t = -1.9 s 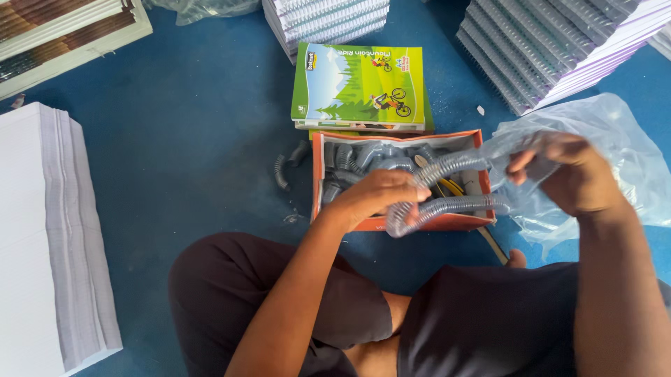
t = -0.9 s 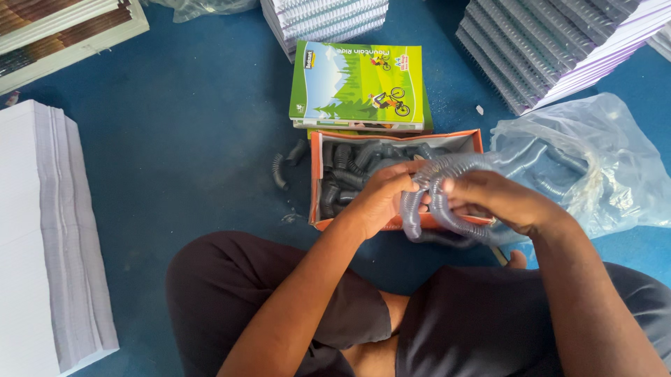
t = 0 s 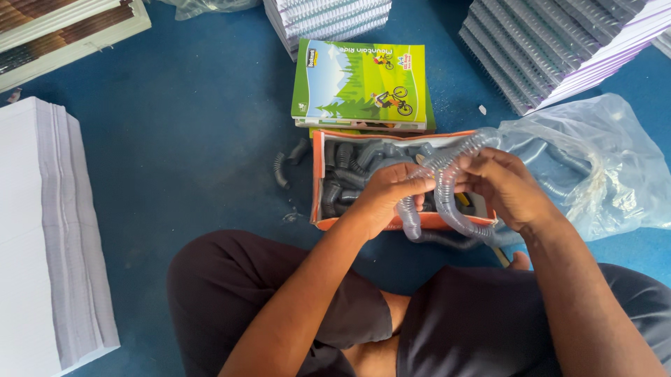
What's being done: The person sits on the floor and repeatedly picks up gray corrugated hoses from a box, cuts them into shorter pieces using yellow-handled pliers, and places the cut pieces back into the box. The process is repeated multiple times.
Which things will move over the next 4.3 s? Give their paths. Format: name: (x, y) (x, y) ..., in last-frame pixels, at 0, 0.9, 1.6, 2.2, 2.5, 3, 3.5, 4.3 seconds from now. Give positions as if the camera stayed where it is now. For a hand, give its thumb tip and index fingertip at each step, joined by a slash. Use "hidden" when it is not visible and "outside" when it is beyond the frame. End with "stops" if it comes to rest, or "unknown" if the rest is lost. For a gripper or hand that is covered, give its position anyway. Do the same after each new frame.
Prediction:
long clear spiral coil: (411, 188) (392, 174) (409, 189) (419, 177) (424, 182) (424, 192) (428, 193) (431, 196)
clear spiral coil: (446, 197) (434, 158) (435, 195) (446, 208) (447, 209) (454, 206) (465, 211) (471, 212)
left hand: (431, 183)/(433, 181) (395, 150)/(405, 143) (428, 174)/(433, 167) (441, 184)/(440, 168) (440, 183)/(445, 175) (438, 191)/(450, 177) (462, 197)/(455, 190) (450, 187)/(449, 182)
right hand: (465, 162)/(455, 166) (479, 190)/(492, 168) (452, 181)/(464, 157) (449, 193)/(454, 153) (464, 193)/(461, 164) (477, 188)/(465, 170) (474, 192)/(470, 187) (474, 198)/(462, 188)

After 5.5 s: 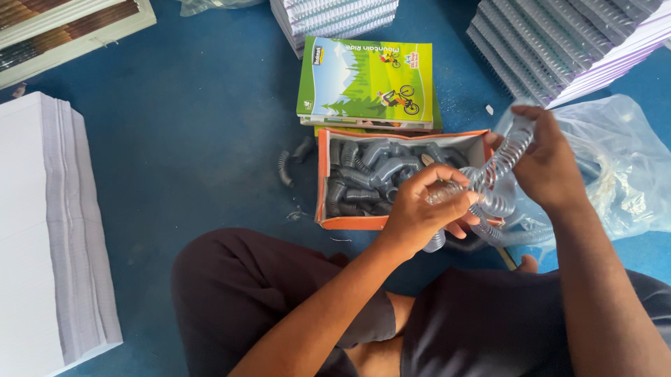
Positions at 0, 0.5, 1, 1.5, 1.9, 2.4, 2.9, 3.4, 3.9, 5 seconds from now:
long clear spiral coil: (445, 195) (446, 199) (446, 198) (445, 192) (441, 188) (433, 179) (432, 175) (437, 178) (447, 185) (456, 188)
clear spiral coil: (503, 159) (545, 138) (545, 123) (556, 104) (573, 125) (467, 274) (483, 187) (481, 203) (513, 197) (502, 192)
left hand: (469, 199)/(467, 186) (474, 203)/(471, 193) (474, 202)/(469, 191) (469, 195)/(462, 184) (463, 189)/(453, 178) (447, 177)/(438, 169) (452, 174)/(439, 164) (459, 179)/(449, 166) (471, 191)/(461, 176) (484, 191)/(474, 184)
right hand: (490, 142)/(510, 112) (561, 107)/(580, 77) (586, 111)/(573, 108) (556, 147)/(587, 87) (616, 140)/(602, 114) (444, 278)/(470, 234) (443, 266)/(449, 246) (472, 168)/(471, 148) (494, 166)/(491, 160) (492, 190)/(498, 166)

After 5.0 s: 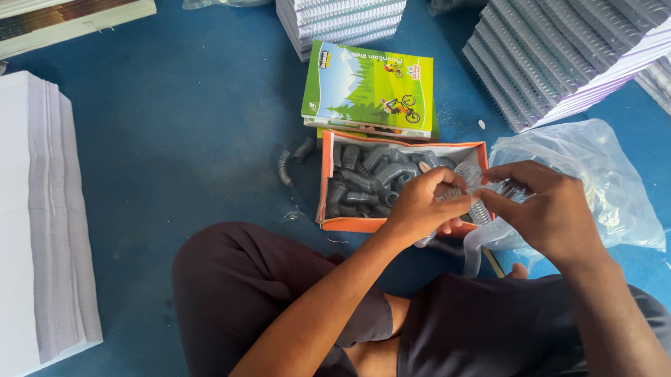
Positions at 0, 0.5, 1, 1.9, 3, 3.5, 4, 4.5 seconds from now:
long clear spiral coil: (449, 196) (451, 198) (421, 219) (411, 177) (384, 149) (355, 137) (293, 136) (282, 148)
clear spiral coil: (493, 201) (493, 210) (486, 212) (489, 214) (493, 252) (511, 226) (549, 202) hidden
left hand: (475, 200)/(465, 193) (473, 210)/(463, 181) (467, 193)/(466, 193) (419, 139)/(428, 165) (394, 115)/(419, 126) (363, 103)/(393, 115) (285, 95)/(318, 122) (270, 104)/(299, 140)
right hand: (483, 199)/(490, 177) (482, 210)/(475, 183) (471, 219)/(473, 191) (495, 223)/(487, 198) (495, 271)/(488, 255) (521, 223)/(540, 217) (585, 180)/(615, 192) (487, 194)/(491, 149)

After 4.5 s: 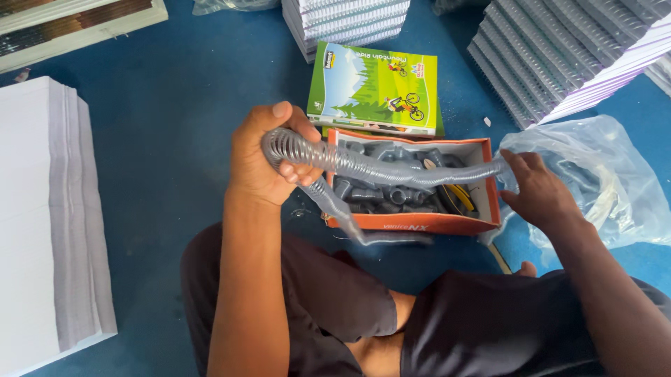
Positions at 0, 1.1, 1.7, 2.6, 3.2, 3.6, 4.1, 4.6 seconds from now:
long clear spiral coil: (288, 147) (405, 167) (397, 165) (390, 172) (386, 161) (394, 190) (374, 208) (379, 222)
left hand: (275, 103)/(303, 138) (409, 183)/(417, 137) (398, 169)/(404, 138) (388, 199)/(392, 155) (391, 163)/(379, 156) (410, 201)/(407, 169) (421, 184)/(418, 178) (417, 174)/(416, 185)
right hand: (494, 192)/(498, 146) (422, 181)/(433, 154) (406, 193)/(418, 159) (428, 195)/(415, 167) (437, 183)/(438, 164) (438, 182)/(444, 161) (435, 184)/(429, 170) (429, 189)/(424, 180)

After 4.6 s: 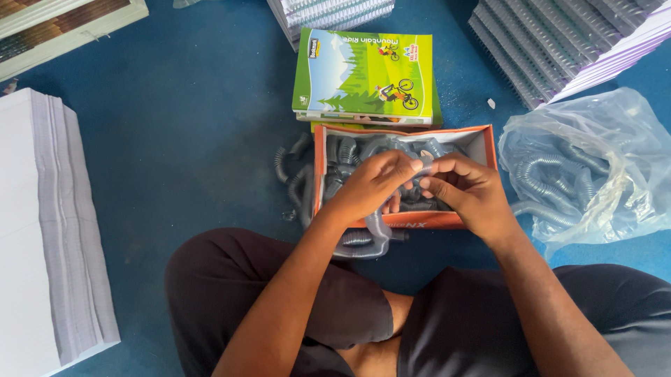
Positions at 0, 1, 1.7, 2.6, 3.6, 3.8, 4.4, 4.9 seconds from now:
left hand: (415, 166)/(415, 177) (412, 169)/(420, 168) (426, 176)/(425, 177) (426, 176)/(427, 177) (419, 177)/(426, 172) (412, 178)/(423, 171) (427, 179)/(431, 173) (422, 180)/(421, 163)
right hand: (429, 181)/(423, 172) (448, 173)/(441, 174) (430, 184)/(430, 161) (429, 183)/(428, 164) (436, 183)/(434, 164) (432, 185)/(430, 165) (435, 185)/(434, 166) (428, 196)/(421, 168)

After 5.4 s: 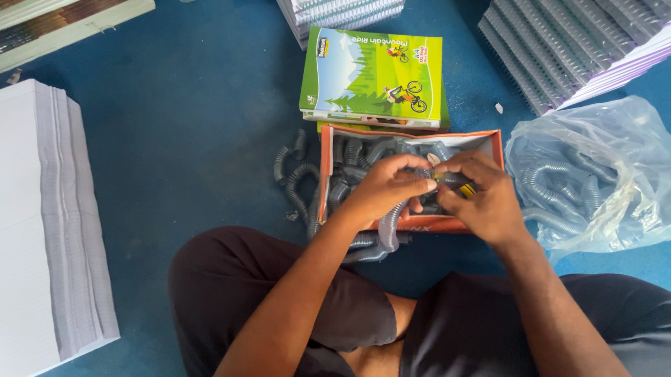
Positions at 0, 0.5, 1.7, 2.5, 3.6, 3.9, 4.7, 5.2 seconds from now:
left hand: (431, 184)/(432, 170) (423, 183)/(426, 165) (434, 186)/(433, 172) (428, 184)/(428, 164) (435, 189)/(433, 175) (417, 180)/(424, 164) (418, 173)/(422, 177) (425, 178)/(425, 185)
right hand: (441, 192)/(440, 169) (430, 203)/(424, 173) (438, 198)/(436, 175) (432, 201)/(430, 176) (440, 195)/(439, 174) (449, 187)/(448, 168) (447, 188)/(452, 153) (433, 196)/(428, 172)

